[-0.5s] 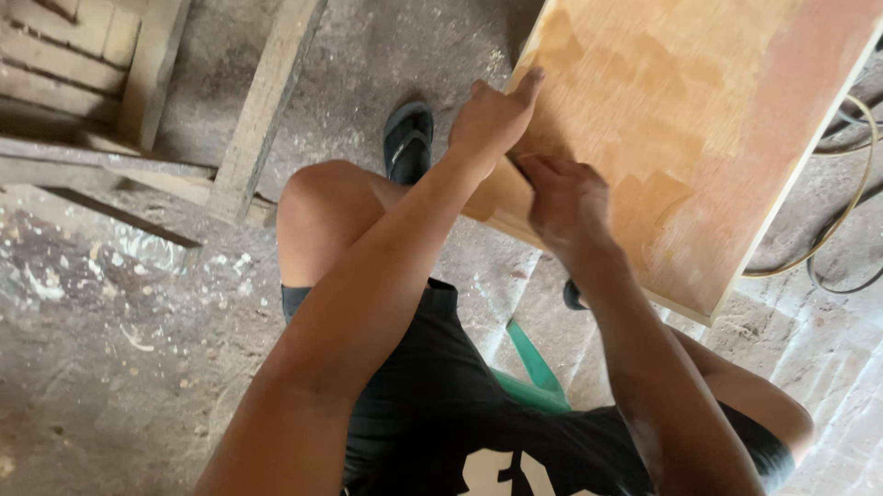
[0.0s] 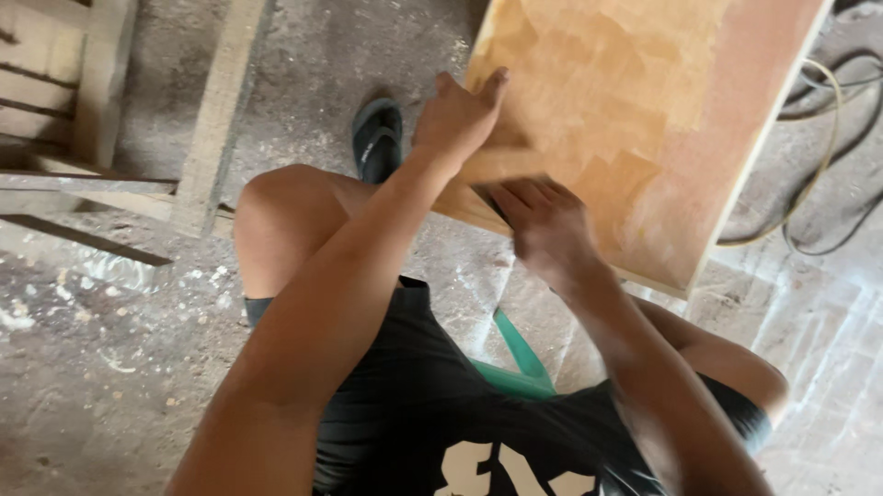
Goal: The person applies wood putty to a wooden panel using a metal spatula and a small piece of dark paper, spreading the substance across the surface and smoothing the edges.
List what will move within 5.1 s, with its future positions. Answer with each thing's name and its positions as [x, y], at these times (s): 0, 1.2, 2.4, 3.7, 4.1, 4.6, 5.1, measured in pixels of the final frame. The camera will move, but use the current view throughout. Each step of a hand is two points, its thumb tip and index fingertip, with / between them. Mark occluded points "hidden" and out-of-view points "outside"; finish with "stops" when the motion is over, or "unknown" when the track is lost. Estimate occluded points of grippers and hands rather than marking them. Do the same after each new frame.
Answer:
dark flat metal putty spatula: [491, 200] [579, 265] [601, 250] [643, 298] [609, 286] [676, 305] [671, 305]
left hand: [504, 75]/[435, 81] [534, 230]/[594, 175] [537, 218]/[601, 187] [539, 222]/[603, 191] [534, 241]/[596, 194] [548, 231]/[604, 192] [531, 248]/[603, 198]
right hand: [507, 220]/[483, 196] [593, 279]/[575, 260] [617, 263]/[606, 238] [625, 311]/[624, 287] [616, 309]/[604, 277] [658, 315]/[652, 297] [647, 319]/[653, 296]

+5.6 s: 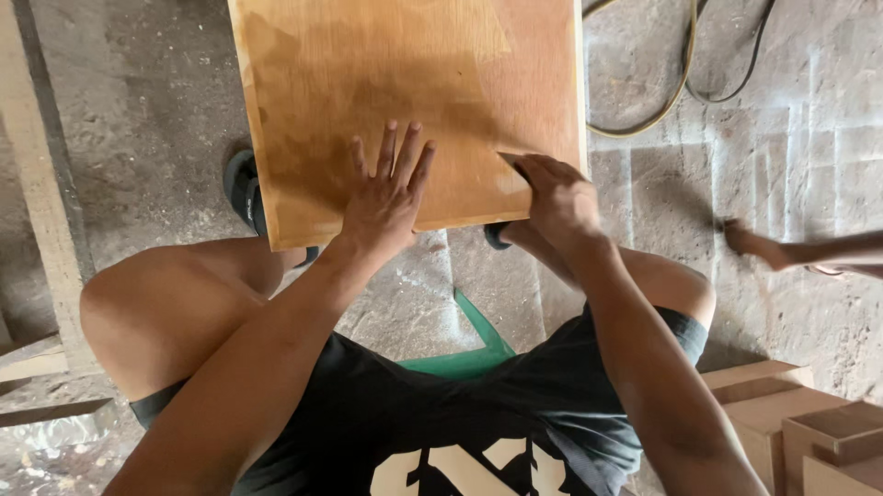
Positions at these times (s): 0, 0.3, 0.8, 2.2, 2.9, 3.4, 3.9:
dark flat metal putty spatula: [519, 167] [506, 235] [537, 223] [505, 234] [539, 232] [552, 222] [575, 235]
left hand: [410, 229]/[430, 154] [404, 217]/[431, 154] [405, 236]/[431, 158] [403, 230]/[438, 159] [414, 243]/[443, 165] [408, 247]/[441, 165] [405, 249]/[440, 164]
right hand: [507, 231]/[514, 183] [507, 246]/[499, 220] [550, 233]/[523, 215] [524, 260]/[514, 235] [542, 248]/[538, 234] [565, 233]/[542, 223] [589, 235]/[562, 226]

